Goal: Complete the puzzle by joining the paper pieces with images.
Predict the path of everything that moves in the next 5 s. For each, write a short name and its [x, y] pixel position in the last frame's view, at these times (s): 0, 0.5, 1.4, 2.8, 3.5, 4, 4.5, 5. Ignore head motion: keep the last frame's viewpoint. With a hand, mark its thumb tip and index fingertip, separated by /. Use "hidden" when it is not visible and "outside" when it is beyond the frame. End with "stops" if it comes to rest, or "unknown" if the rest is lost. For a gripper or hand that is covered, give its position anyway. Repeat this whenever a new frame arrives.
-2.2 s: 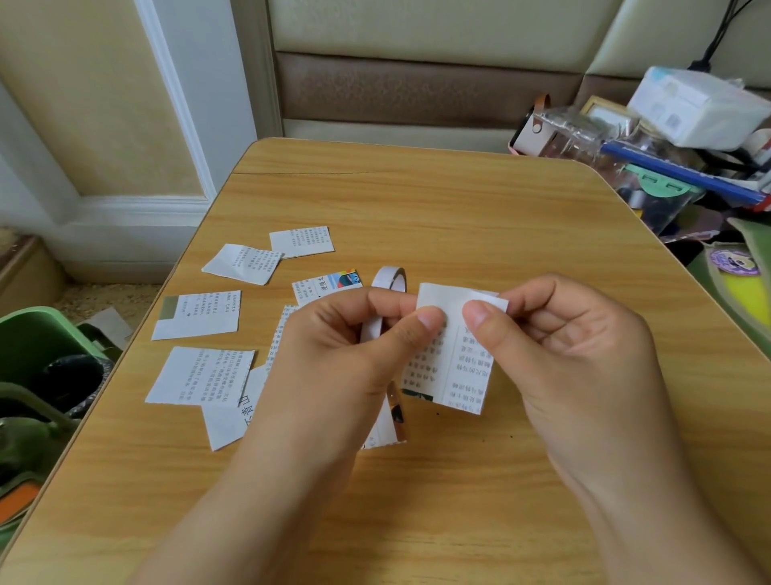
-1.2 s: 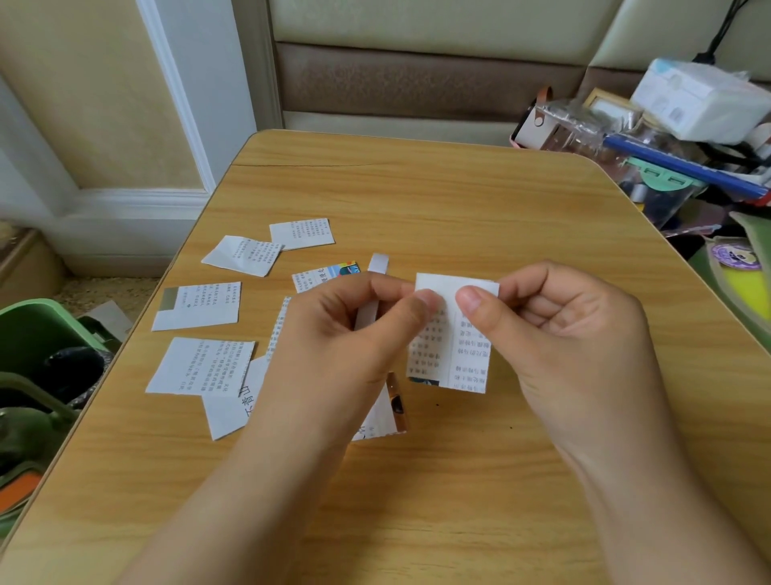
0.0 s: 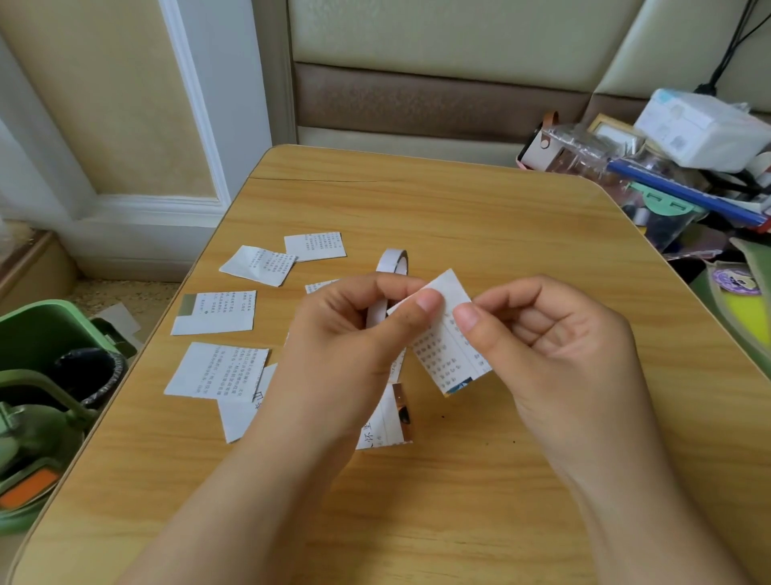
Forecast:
white paper piece with two text columns: [446, 333] [447, 331] [447, 306] [471, 318] [468, 331] [452, 397] [452, 404] [446, 407]
white tape roll: [388, 282] [385, 283] [368, 295] [384, 301] [370, 276] [331, 300] [333, 300] [338, 302]
left hand: [455, 294]/[453, 303] [437, 294]/[445, 308] [407, 280]/[429, 295] [459, 312]/[450, 322] [446, 301]/[421, 344] [426, 413]/[385, 371] [438, 376]/[398, 336] [442, 393]/[397, 358]
right hand: [457, 312]/[463, 310] [456, 317]/[464, 316] [463, 300]/[484, 314] [474, 290]/[467, 311] [440, 310]/[432, 320] [441, 375]/[479, 384] [455, 378]/[468, 396] [423, 377]/[437, 391]

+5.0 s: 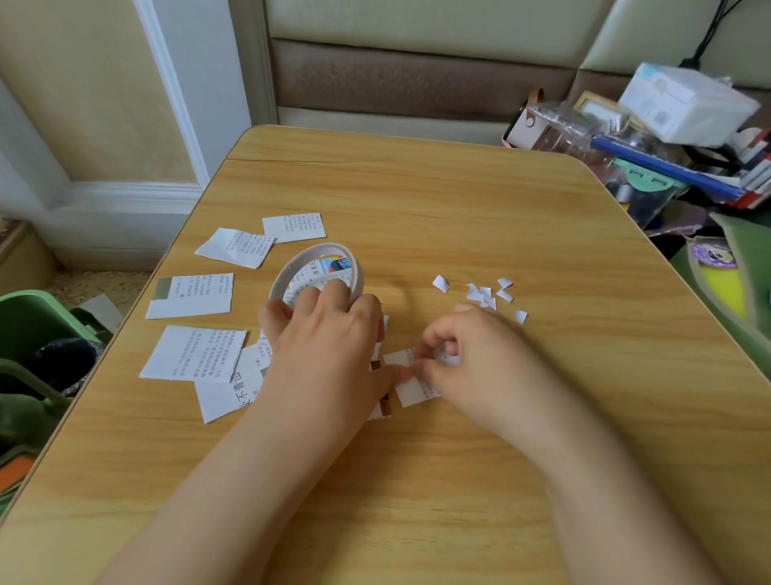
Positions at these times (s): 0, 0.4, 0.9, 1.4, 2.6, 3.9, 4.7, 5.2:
white paper piece with two text columns: [417, 376] [432, 373] stops
white tape roll: [316, 281] [289, 282] [212, 283] [250, 303] [217, 274] [208, 298] [275, 257] [376, 308]
paper piece with dark brown picture: [381, 335] [381, 335] [337, 325] [379, 310] hidden hidden [394, 299] [406, 295]
white paper piece with dense text: [269, 306] [269, 306] [269, 306] [269, 306] [319, 329] [364, 326] [376, 345] [376, 345]
paper piece with large characters and small photo: [234, 386] [234, 386] hidden hidden [271, 370] [291, 342] [290, 352] [290, 352]
white paper piece with brown edge strip: [379, 404] [379, 404] [332, 391] [368, 405] [376, 418] stops
left hand: [422, 368]/[377, 336] [417, 360]/[357, 306] [344, 361]/[302, 311] [378, 372]/[361, 306] [280, 306]/[292, 293] [318, 328]/[280, 329] [271, 276]/[284, 220] [354, 360]/[382, 334]
right hand: [403, 353]/[416, 366] [444, 346]/[448, 359] [336, 319]/[356, 291] [395, 310]/[395, 307] [322, 340]/[334, 294] [373, 308]/[376, 322] [402, 305]/[395, 286] [425, 350]/[411, 346]

